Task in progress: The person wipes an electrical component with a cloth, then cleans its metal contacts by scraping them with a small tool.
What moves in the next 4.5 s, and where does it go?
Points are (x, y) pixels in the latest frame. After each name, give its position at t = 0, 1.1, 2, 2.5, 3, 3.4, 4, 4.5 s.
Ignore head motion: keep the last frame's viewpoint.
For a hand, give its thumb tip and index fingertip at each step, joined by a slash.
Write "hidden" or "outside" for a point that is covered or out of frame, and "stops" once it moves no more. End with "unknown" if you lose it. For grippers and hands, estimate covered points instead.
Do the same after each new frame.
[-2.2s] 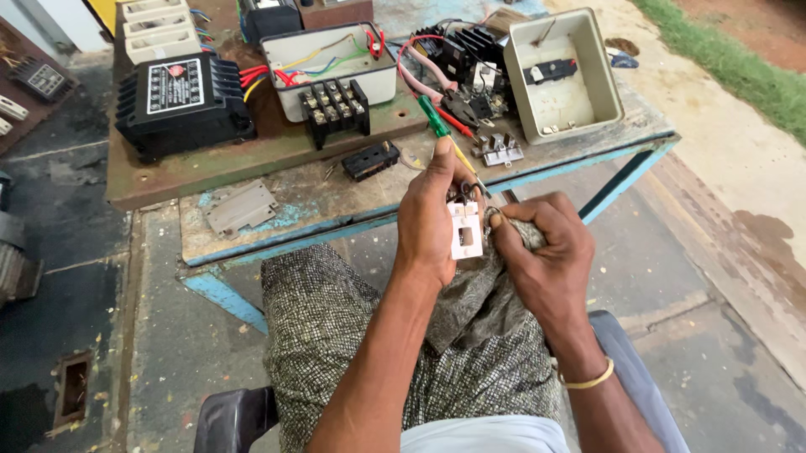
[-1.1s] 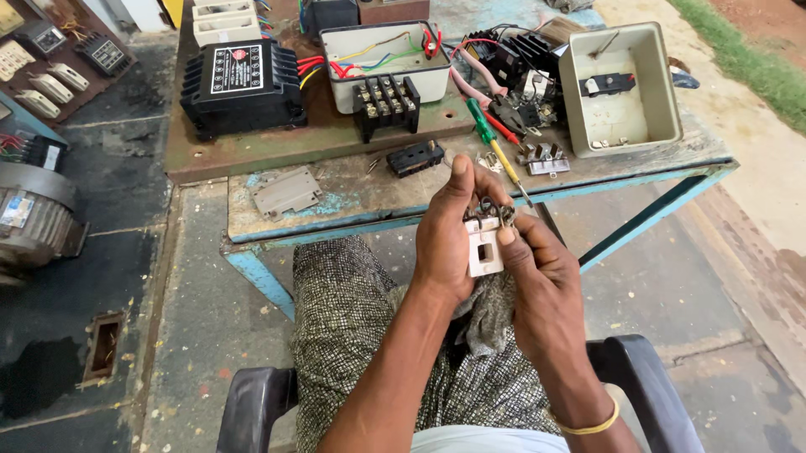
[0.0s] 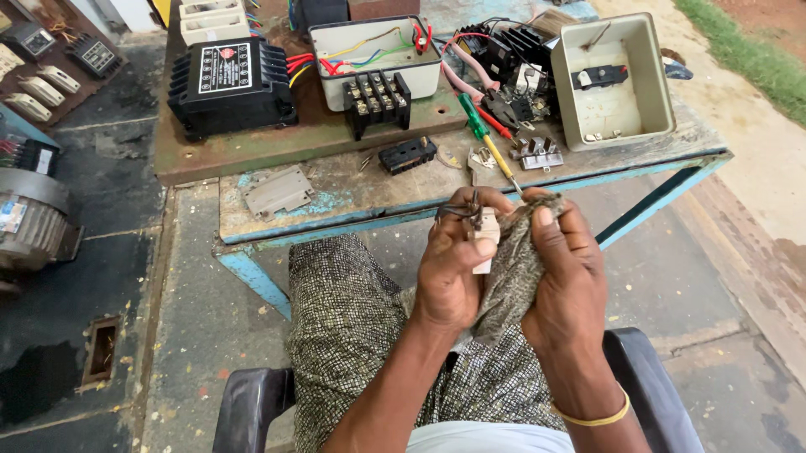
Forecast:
white electrical component with metal contacts: (484, 232) (493, 249) (464, 234) (453, 243) (446, 235) (438, 236) (448, 236) (437, 227)
dirty gray cloth: (511, 271) (503, 306) (510, 291) (480, 300) (470, 308) (461, 333) (464, 325) (460, 338)
left hand: (488, 249)/(501, 214) (487, 266)/(496, 225) (447, 249)/(478, 206) (440, 240)/(461, 179) (417, 224)/(450, 190) (413, 215)/(440, 191) (428, 216)/(447, 192) (416, 204)/(435, 188)
right hand: (544, 213)/(530, 197) (515, 233)/(524, 227) (546, 236)/(538, 232) (473, 241)/(489, 215) (478, 243)/(487, 237) (466, 260)/(470, 256) (476, 240)/(474, 227) (460, 265)/(459, 251)

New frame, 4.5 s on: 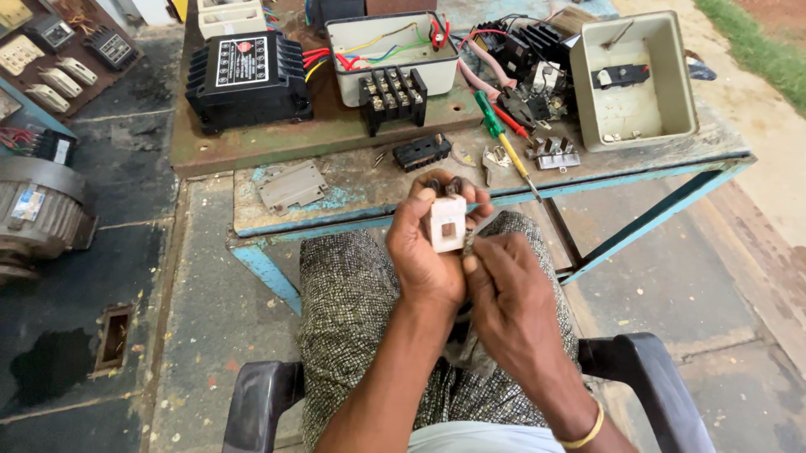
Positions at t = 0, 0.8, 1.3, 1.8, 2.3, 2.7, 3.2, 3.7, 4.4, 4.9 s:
white electrical component with metal contacts: (447, 221) (474, 200) (476, 199) (479, 200) (480, 194) (481, 196) (464, 202) (341, 203) (335, 202) (416, 190)
dirty gray cloth: (469, 333) (489, 295) (495, 287) (495, 292) (494, 286) (490, 291) (481, 299) (398, 232) (313, 282) (313, 282)
left hand: (426, 198)/(446, 182) (448, 182)/(453, 179) (452, 192)/(441, 162) (469, 195)/(457, 170) (483, 204)/(467, 175) (483, 206)/(477, 183) (461, 210)/(457, 194) (321, 178)/(304, 157) (325, 182)/(318, 161) (398, 175)/(399, 147)
right hand: (470, 260)/(469, 246) (489, 227)/(496, 215) (510, 219)/(517, 214) (509, 221)/(515, 219) (504, 211)/(509, 196) (499, 215)/(508, 211) (481, 217)/(490, 210) (436, 138)/(437, 136) (411, 174)/(407, 157) (460, 161)/(473, 154)

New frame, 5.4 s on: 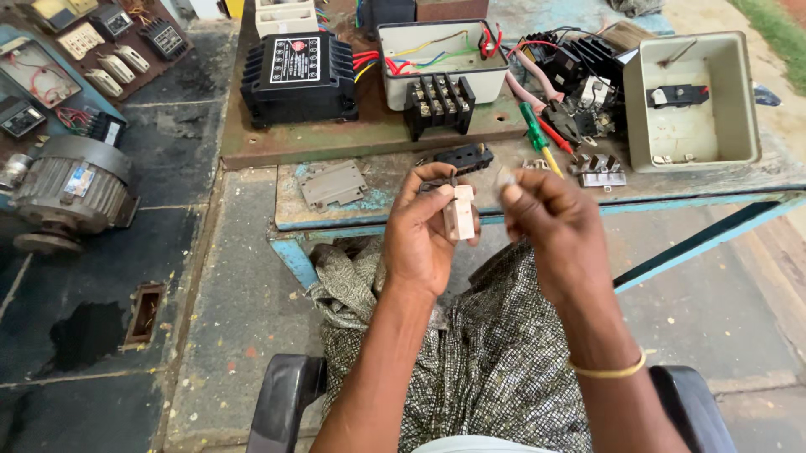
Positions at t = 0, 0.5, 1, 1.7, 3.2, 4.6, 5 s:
white electrical component with metal contacts: (460, 211) (461, 230) (467, 239) (469, 241) (470, 248) (475, 248) (479, 249)
small piece of sandpaper: (506, 180) (476, 226) (490, 217) (481, 240) (480, 249) (486, 255) (491, 244)
left hand: (444, 193)/(448, 173) (449, 180)/(451, 181) (459, 190)/(456, 189) (468, 190)/(463, 190) (465, 195)/(467, 196) (469, 196)/(472, 194) (475, 197)/(478, 201)
right hand: (506, 189)/(502, 184) (476, 237)/(479, 203) (490, 230)/(502, 204) (477, 250)/(491, 224) (485, 253)/(491, 236) (497, 256)/(501, 243) (494, 256)/(498, 239)

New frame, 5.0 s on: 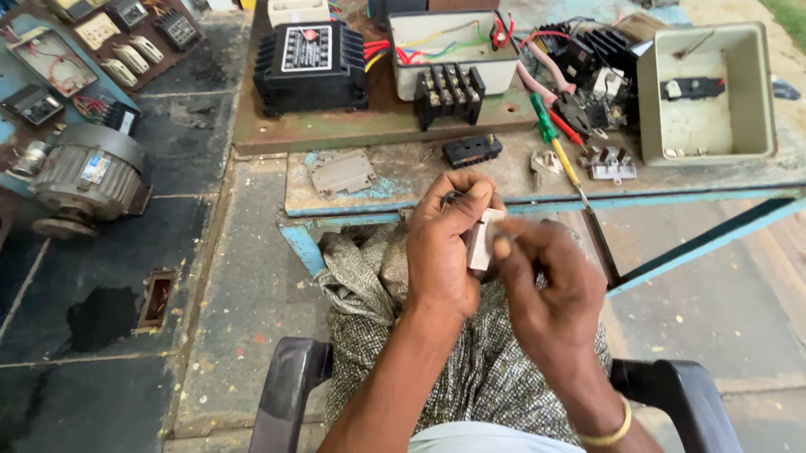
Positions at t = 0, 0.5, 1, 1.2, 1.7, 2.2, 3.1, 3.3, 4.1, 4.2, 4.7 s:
white electrical component with metal contacts: (484, 239) (486, 241) (487, 244) (489, 242) (535, 235) (608, 232) (587, 241) (586, 234) (566, 236) (565, 233) (554, 233)
small piece of sandpaper: (496, 234) (504, 231) (504, 222) (495, 243) (563, 204) (624, 237) (615, 222) (602, 224) (587, 221) (563, 246) (569, 233)
left hand: (480, 186)/(483, 190) (486, 192)/(486, 195) (490, 191)/(489, 194) (491, 190)/(490, 194) (542, 176)/(541, 185) (621, 172)/(620, 181) (603, 180)/(600, 186) (597, 177)/(597, 183) (569, 179)/(569, 186) (563, 179)/(563, 186) (549, 181)/(554, 186)
right hand: (498, 246)/(502, 230) (513, 232)/(524, 218) (509, 233)/(516, 219) (509, 243)/(517, 225) (558, 221)/(564, 202) (631, 239)/(643, 222) (624, 229)/(632, 213) (605, 241)/(607, 224) (594, 230)/(598, 220) (582, 246)/(586, 244) (578, 248)/(576, 243)

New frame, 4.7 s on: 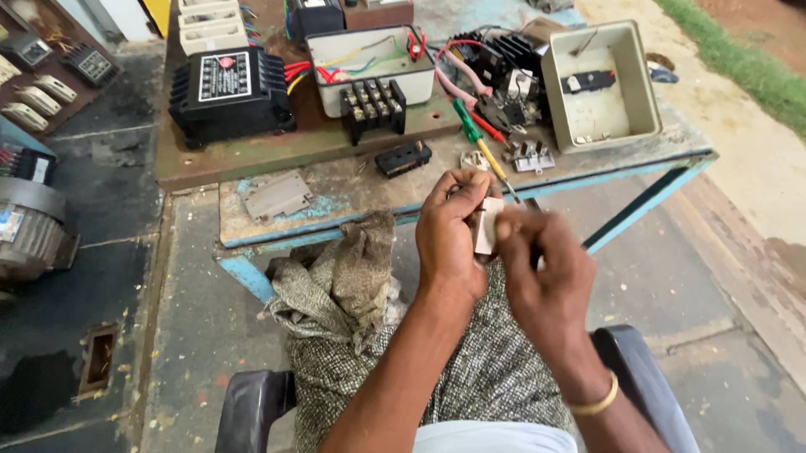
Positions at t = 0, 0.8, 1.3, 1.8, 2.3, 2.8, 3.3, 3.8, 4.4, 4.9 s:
white electrical component with metal contacts: (487, 225) (479, 234) (476, 238) (474, 237) (474, 238) (472, 238) (473, 240) (471, 238) (466, 241) (463, 234)
small piece of sandpaper: (499, 223) (492, 235) (495, 235) (486, 236) (491, 220) (471, 254) (486, 220) (474, 242) (478, 228) (468, 250)
left hand: (477, 179)/(482, 183) (471, 183)/(475, 190) (473, 187)/(477, 194) (468, 187)/(472, 194) (473, 187)/(475, 190) (468, 189)/(472, 194) (471, 192)/(473, 194) (466, 193)/(468, 197) (465, 194)/(467, 196) (460, 187)/(464, 191)
right hand: (508, 236)/(506, 231) (503, 234)/(505, 226) (498, 241)/(499, 232) (497, 230)/(502, 226) (496, 231)/(501, 235) (487, 242)/(494, 238) (496, 228)/(497, 221) (478, 251)/(475, 245) (484, 241)/(483, 235) (481, 240)/(488, 231)

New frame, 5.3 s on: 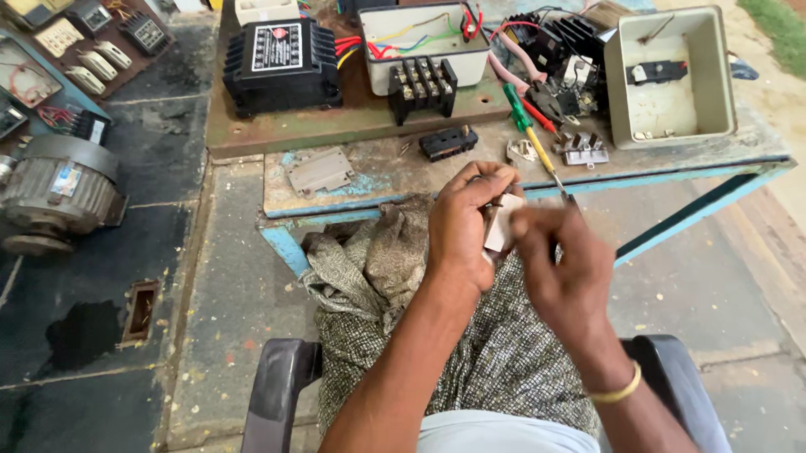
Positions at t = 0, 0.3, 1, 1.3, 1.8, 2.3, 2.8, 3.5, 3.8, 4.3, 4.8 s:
white electrical component with metal contacts: (501, 223) (498, 223) (496, 228) (496, 225) (497, 228) (500, 229) (493, 230) (501, 232) (503, 229) (510, 232) (515, 232)
small piece of sandpaper: (513, 220) (501, 239) (513, 207) (511, 211) (499, 241) (503, 236) (548, 218) (528, 228) (526, 231) (533, 230) (530, 247)
left hand: (501, 170)/(507, 173) (499, 171)/(505, 176) (499, 176)/(501, 176) (496, 174)/(500, 175) (501, 175)/(507, 177) (500, 179)/(511, 178) (475, 183)/(498, 176) (485, 212)/(499, 203) (483, 212)/(505, 208) (495, 214)/(512, 203) (503, 217)/(520, 207)
right hand: (513, 231)/(520, 223) (508, 238)/(514, 235) (520, 219)/(523, 222) (520, 223)/(519, 224) (504, 239)/(510, 235) (529, 225)/(531, 231) (552, 232)/(553, 201) (537, 239)/(530, 220) (536, 243)/(534, 223) (547, 239)/(547, 224) (543, 243)/(543, 230)

